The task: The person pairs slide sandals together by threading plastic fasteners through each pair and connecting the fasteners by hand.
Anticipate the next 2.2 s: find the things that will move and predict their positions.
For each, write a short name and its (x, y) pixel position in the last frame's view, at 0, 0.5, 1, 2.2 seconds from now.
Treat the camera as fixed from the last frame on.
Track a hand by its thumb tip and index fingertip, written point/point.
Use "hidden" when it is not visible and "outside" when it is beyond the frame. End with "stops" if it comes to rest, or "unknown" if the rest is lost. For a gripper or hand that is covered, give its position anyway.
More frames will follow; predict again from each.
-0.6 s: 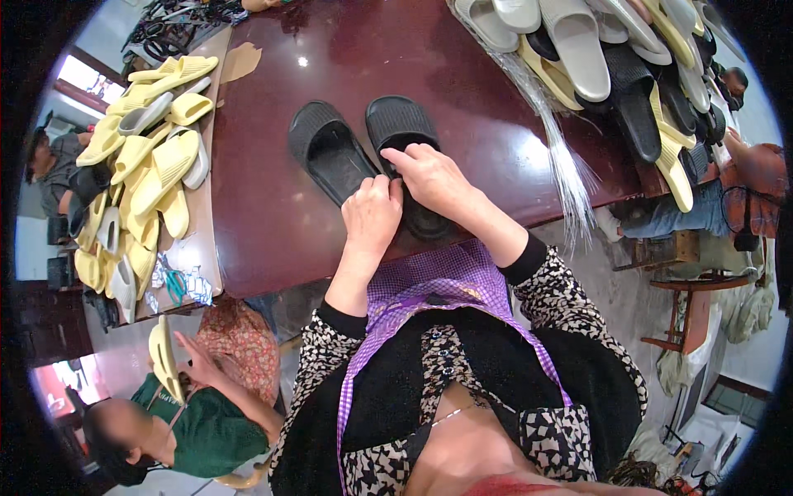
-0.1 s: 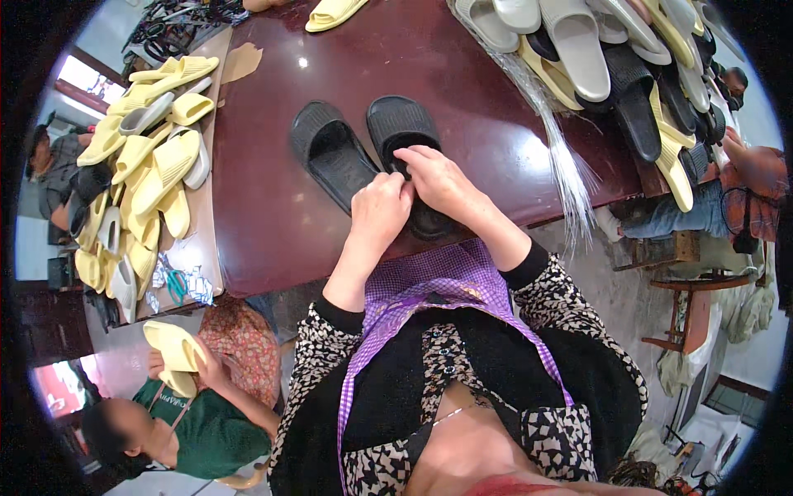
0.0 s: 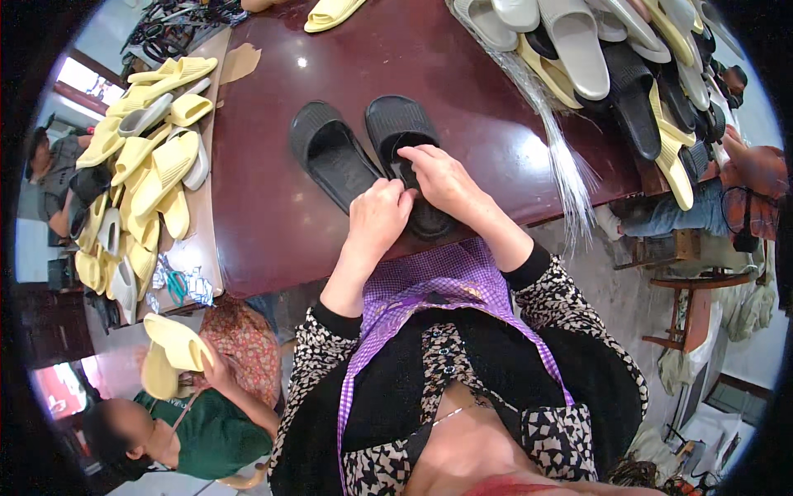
thin clear plastic fastener: (406, 179) (400, 184) (396, 160) hidden
left hand: (409, 191)/(396, 196) (396, 196)/(381, 205) (387, 157)/(374, 163) (380, 164)/(364, 149)
right hand: (417, 169)/(405, 150) (415, 179)/(408, 169) (414, 144)/(406, 135) (339, 99)/(334, 98)

